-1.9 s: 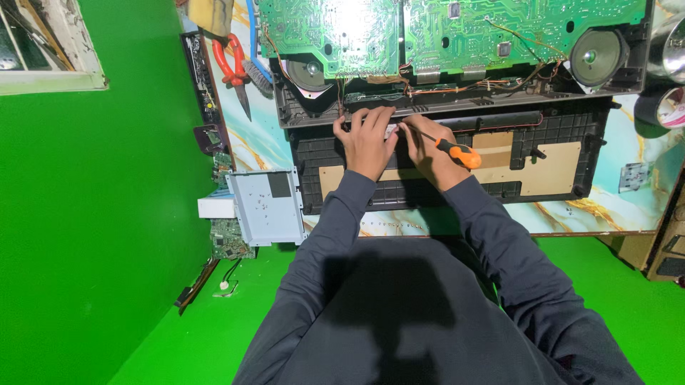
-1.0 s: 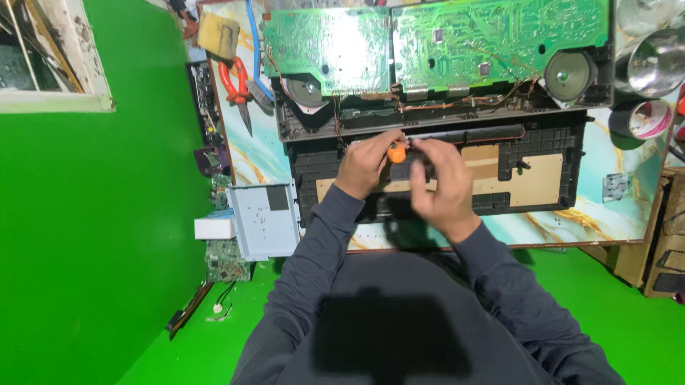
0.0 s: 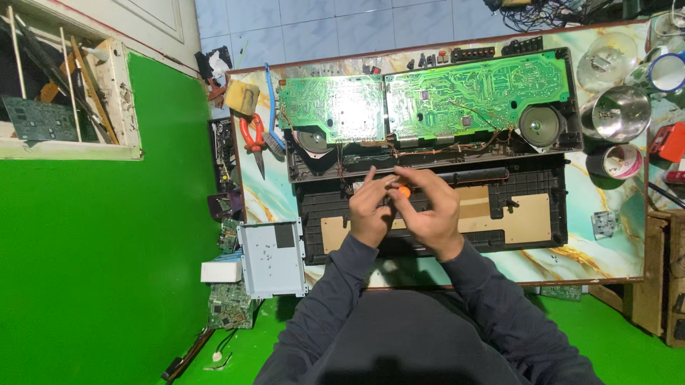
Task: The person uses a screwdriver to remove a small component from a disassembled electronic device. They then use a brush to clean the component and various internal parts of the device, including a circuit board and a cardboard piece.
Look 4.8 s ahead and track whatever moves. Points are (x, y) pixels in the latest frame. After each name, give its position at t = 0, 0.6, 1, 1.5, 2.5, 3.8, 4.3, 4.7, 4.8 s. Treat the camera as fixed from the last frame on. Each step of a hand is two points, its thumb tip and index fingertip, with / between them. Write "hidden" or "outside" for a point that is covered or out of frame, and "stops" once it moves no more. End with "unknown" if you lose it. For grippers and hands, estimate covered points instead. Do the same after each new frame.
orange and black screwdriver: (404, 191) (388, 184) (391, 183) (398, 186) (405, 177) (397, 161) (392, 158) (394, 160) (395, 163)
left hand: (391, 196)/(396, 181) (396, 186)/(392, 166) (399, 189)/(394, 175) (391, 189)/(391, 174) (394, 176)/(408, 158) (396, 171)/(395, 148) (393, 174)/(396, 147) (403, 172)/(393, 154) (403, 175)/(393, 158)
right hand: (397, 191)/(399, 169) (393, 181)/(393, 171) (393, 185)/(388, 169) (393, 189)/(400, 173) (410, 183)/(410, 166) (400, 171)/(399, 154) (402, 162)/(398, 148) (419, 163)/(415, 149) (412, 173)/(408, 161)

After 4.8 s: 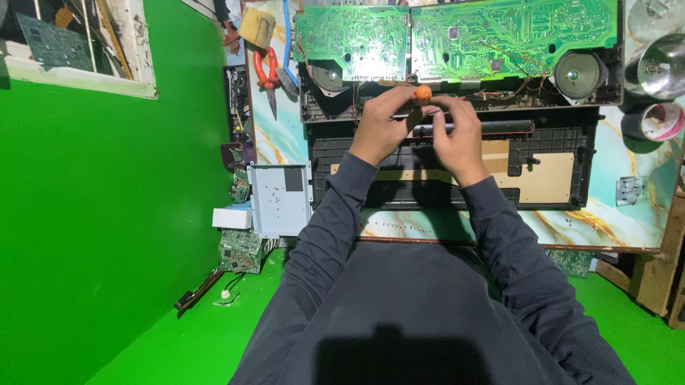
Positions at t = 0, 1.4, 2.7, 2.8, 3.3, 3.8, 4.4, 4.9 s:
orange and black screwdriver: (422, 98) (457, 216) (596, 231) (601, 230) (583, 237) (423, 217) (352, 125) (354, 125)
small grey rectangular component: (412, 132) (412, 132) (412, 132) (412, 132) (412, 132) (412, 132) (373, 116) (373, 121)
left hand: (429, 112)/(419, 93) (465, 229)/(472, 216) (602, 241)/(595, 228) (607, 241)/(599, 227) (592, 248)/(589, 238) (437, 218)/(438, 213) (351, 138)/(348, 117) (354, 136)/(355, 119)
right hand: (439, 113)/(435, 100) (481, 233)/(481, 222) (599, 232)/(601, 227) (599, 229)/(605, 228) (612, 251)/(607, 245) (475, 219)/(472, 213) (376, 133)/(380, 114) (379, 128)/(384, 111)

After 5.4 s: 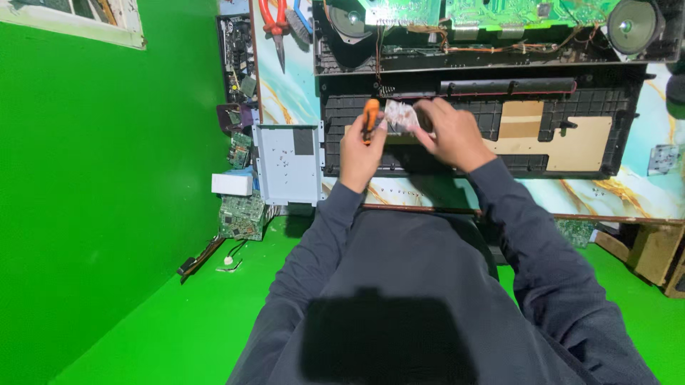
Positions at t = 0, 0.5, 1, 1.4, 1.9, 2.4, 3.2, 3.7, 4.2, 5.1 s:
orange and black screwdriver: (369, 122) (391, 166) (527, 248) (586, 268) (583, 260) (604, 235) (543, 191) (494, 183) stops
small grey rectangular component: (401, 117) (457, 168) (554, 244) (612, 263) (605, 235) (609, 253) (508, 210) (509, 210) (526, 210) (565, 221)
left hand: (384, 125)/(378, 110) (410, 171)/(424, 172) (597, 310)/(615, 252) (664, 321)/outside outside/(682, 254) outside/(677, 262) (540, 234)/(529, 205) (540, 233)/(530, 205) (563, 240)/(550, 207) (611, 258)/(597, 223)
right hand: (412, 130)/(418, 107) (483, 180)/(455, 176) (598, 251)/(549, 245) (676, 279)/(610, 266) (612, 269)/(632, 231) (625, 252)/(621, 240) (574, 206)/(566, 198) (574, 204)/(568, 193) (615, 266)/(616, 233) (669, 272)/(676, 258)

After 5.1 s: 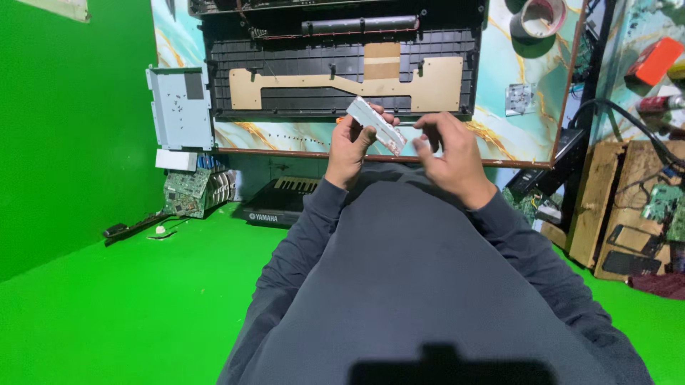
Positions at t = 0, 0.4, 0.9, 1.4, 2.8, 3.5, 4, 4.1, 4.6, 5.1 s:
small grey rectangular component: (377, 125) (348, 131) (200, 131) (150, 76) (189, 30) (142, 54) (236, 101) (256, 102) (273, 95) (273, 78)
blue-handled brush: hidden hidden hidden outside outside outside (319, 104) (329, 112) (301, 83) (300, 132)
left hand: (371, 128)/(378, 111) (342, 136)/(352, 114) (186, 133)/(204, 115) (137, 70)/(160, 63) (181, 16)/(189, 9) (124, 42)/(140, 14) (205, 75)/(241, 53) (218, 79)/(259, 62) (252, 72)/(282, 58) (256, 70)/(281, 47)
right hand: (414, 138)/(421, 127) (410, 123)/(410, 129) (267, 97)/(270, 100) (178, 58)/(189, 69) outside outside (372, 50)/(363, 72) (381, 49)/(368, 71) (317, 85)/(321, 74) (277, 120)/(262, 80)

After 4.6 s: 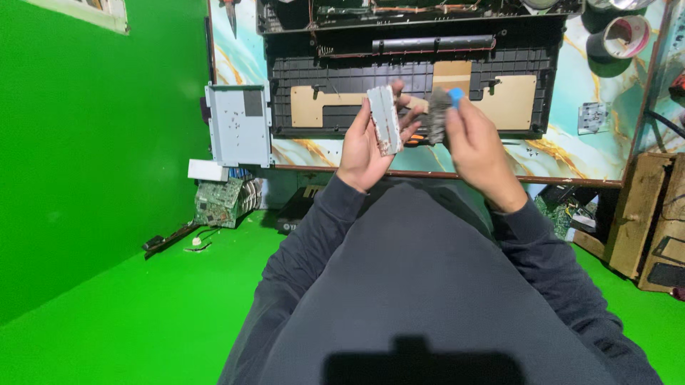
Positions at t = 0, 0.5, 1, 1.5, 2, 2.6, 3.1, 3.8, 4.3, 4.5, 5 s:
small grey rectangular component: (384, 120) (391, 103) (393, 119) (395, 103) (399, 115) (407, 117) (405, 127) (398, 122) (394, 103) (390, 103) (388, 103)
blue-handled brush: (447, 113) (470, 170) (472, 137) (472, 157) (480, 143) (485, 145) (484, 145) (474, 150) (471, 178) (476, 138) (467, 169)
left hand: (364, 96)/(399, 82) (373, 95)/(404, 72) (380, 103)/(413, 93) (382, 99)/(414, 79) (382, 100)/(416, 80) (395, 99)/(429, 83) (399, 102)/(428, 94) (387, 106)/(414, 87) (370, 86)/(406, 63) (368, 90)/(405, 69) (368, 96)/(404, 75)
right hand: (448, 112)/(443, 99) (405, 149)/(401, 110) (406, 115)/(412, 72) (404, 136)/(407, 92) (413, 118)/(426, 73) (418, 112)/(430, 68) (414, 120)/(419, 79) (413, 122)/(427, 78) (407, 154)/(411, 113) (412, 118)/(427, 80) (399, 152)/(405, 111)

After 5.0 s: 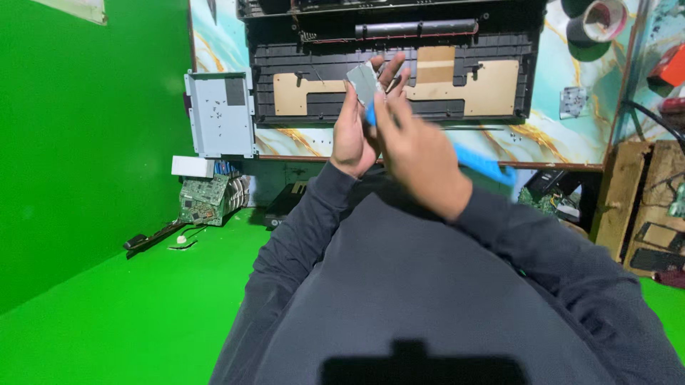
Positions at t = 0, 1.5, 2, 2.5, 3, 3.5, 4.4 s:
small grey rectangular component: (365, 88) (395, 102) (392, 120) (390, 136) (388, 125) (382, 127) (387, 116)
blue-handled brush: (439, 148) (460, 133) (459, 124) (464, 125) (465, 114) (452, 117) (453, 126)
left hand: (345, 81)/(380, 59) (357, 92)/(409, 84) (348, 93)/(405, 85) (351, 99)/(409, 99) (348, 97)/(404, 94) (341, 96)/(393, 99) (349, 90)/(408, 81)
right hand: (376, 136)/(379, 94) (410, 130)/(395, 99) (410, 115)/(407, 88) (411, 130)/(404, 92) (413, 98)/(413, 71) (399, 125)/(402, 82) (396, 119)/(398, 91)

